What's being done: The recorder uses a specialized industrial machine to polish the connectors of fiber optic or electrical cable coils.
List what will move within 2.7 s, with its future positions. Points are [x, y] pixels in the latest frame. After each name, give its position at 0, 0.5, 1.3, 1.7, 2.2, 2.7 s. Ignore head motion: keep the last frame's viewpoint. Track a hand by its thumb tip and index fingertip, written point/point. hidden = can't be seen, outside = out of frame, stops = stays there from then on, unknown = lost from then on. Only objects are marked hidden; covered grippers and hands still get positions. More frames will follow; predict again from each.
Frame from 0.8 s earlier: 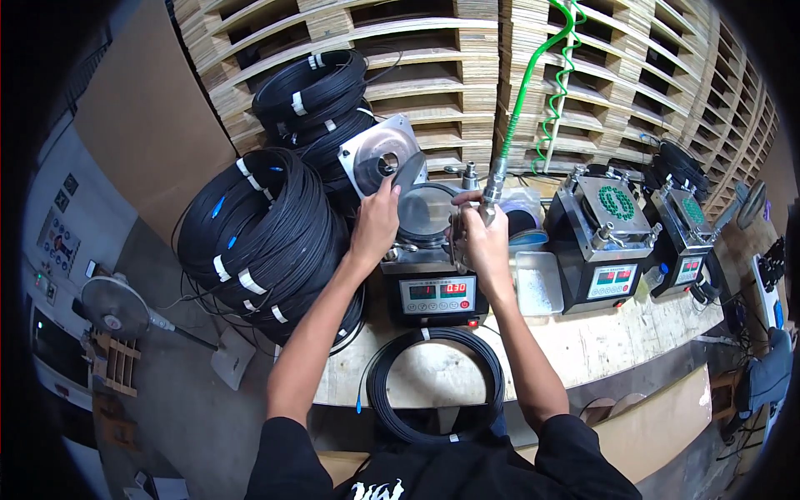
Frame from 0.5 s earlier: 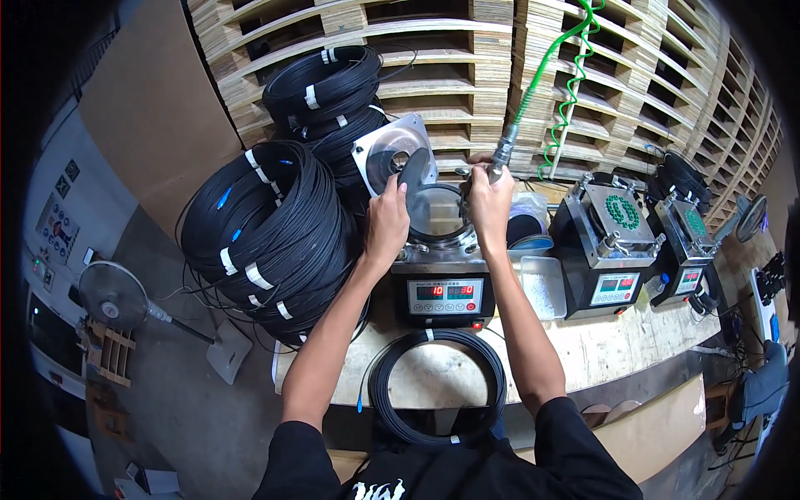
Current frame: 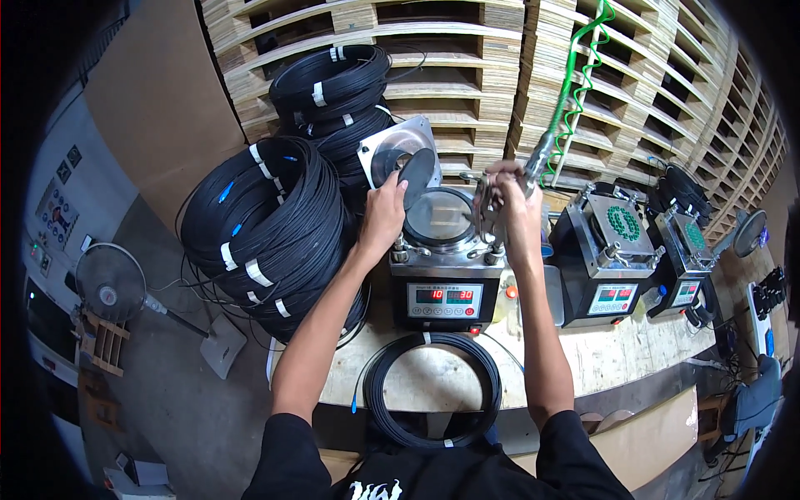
round black rubber polishing pad: [418, 174] [444, 211] [451, 216] stops
metal spray gun with green hose: [506, 199] [554, 206] [556, 210] [609, 164] [613, 174] [599, 185]
left hand: [405, 180]/[401, 177] [435, 222]/[445, 202] [429, 228]/[430, 214] [365, 206]/[350, 190] [372, 202]/[360, 189] [386, 193]/[388, 187]
right hand: [505, 176]/[492, 174] [549, 187]/[543, 177] [545, 188]/[539, 193] [596, 147]/[604, 155] [609, 163]/[615, 162] [529, 290]/[535, 266]

